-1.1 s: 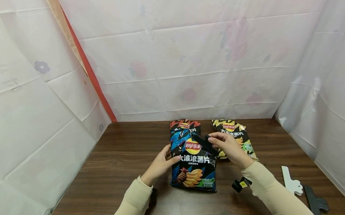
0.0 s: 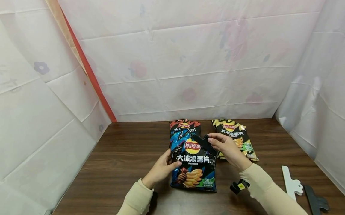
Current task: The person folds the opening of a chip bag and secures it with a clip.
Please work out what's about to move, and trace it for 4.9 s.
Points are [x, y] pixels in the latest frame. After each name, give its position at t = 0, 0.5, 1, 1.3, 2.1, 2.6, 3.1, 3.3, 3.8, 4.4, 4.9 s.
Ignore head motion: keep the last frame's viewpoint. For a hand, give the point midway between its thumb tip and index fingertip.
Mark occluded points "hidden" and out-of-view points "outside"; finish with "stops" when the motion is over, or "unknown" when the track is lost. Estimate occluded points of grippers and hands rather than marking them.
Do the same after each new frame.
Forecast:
blue and black chip bag: [193, 162] [193, 162] [193, 162] [193, 162] [192, 161] [189, 160] [185, 159] [182, 158] [175, 157] [166, 156] [158, 154]
black bag clip: [205, 144] [205, 143] [205, 144] [204, 143] [203, 142] [200, 141] [195, 140] [192, 139] [185, 138] [175, 136] [168, 135]
left hand: [176, 154] [176, 154] [176, 154] [176, 154] [175, 154] [172, 152] [168, 152] [165, 152] [157, 152] [149, 151] [140, 148]
right hand: [204, 138] [208, 141] [209, 155] [208, 161] [204, 162] [201, 161] [195, 160] [193, 160] [186, 158] [177, 156] [169, 156]

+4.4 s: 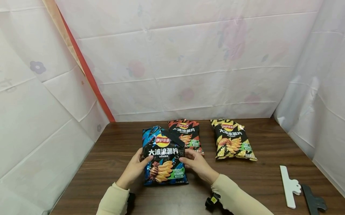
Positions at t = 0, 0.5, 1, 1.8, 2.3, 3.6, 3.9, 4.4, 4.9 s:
blue and black chip bag: [164, 156] [156, 154] [151, 153] [144, 147] [143, 145] [140, 140] stops
black bag clip: [174, 136] [166, 135] [161, 133] [153, 129] [152, 127] [151, 124] [151, 125] [150, 126] [150, 128]
left hand: [146, 151] [138, 148] [132, 146] [125, 142] [124, 139] [125, 136] stops
right hand: [175, 156] [167, 156] [161, 153] [153, 148] [152, 145] [150, 139] [150, 139] [149, 141] [146, 143]

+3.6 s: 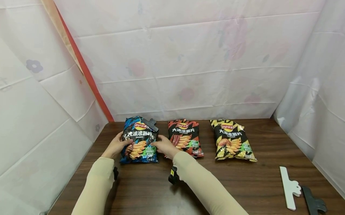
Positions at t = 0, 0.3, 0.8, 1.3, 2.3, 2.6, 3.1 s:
left hand: [124, 136] [123, 135] [122, 135] [121, 135] [120, 135] [121, 132] [125, 127]
right hand: [149, 140] [149, 140] [148, 141] [146, 143] [145, 143] [148, 141] [163, 132]

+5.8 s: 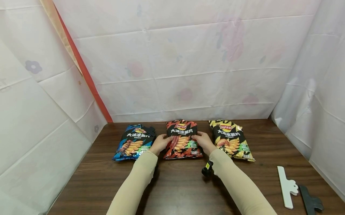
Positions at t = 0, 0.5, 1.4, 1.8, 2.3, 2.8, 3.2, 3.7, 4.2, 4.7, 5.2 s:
red and black chip bag: [182, 140] [182, 139] [182, 141] [183, 142] [183, 145] [183, 148] [184, 150] [185, 154] [186, 155] stops
left hand: [165, 136] [166, 136] [166, 137] [166, 139] [166, 141] [168, 144] [168, 147] [169, 150] [169, 152] [170, 154] [170, 155]
right hand: [190, 134] [190, 134] [191, 136] [192, 138] [194, 140] [194, 143] [196, 144] [197, 147] [199, 146] [201, 137] [198, 138]

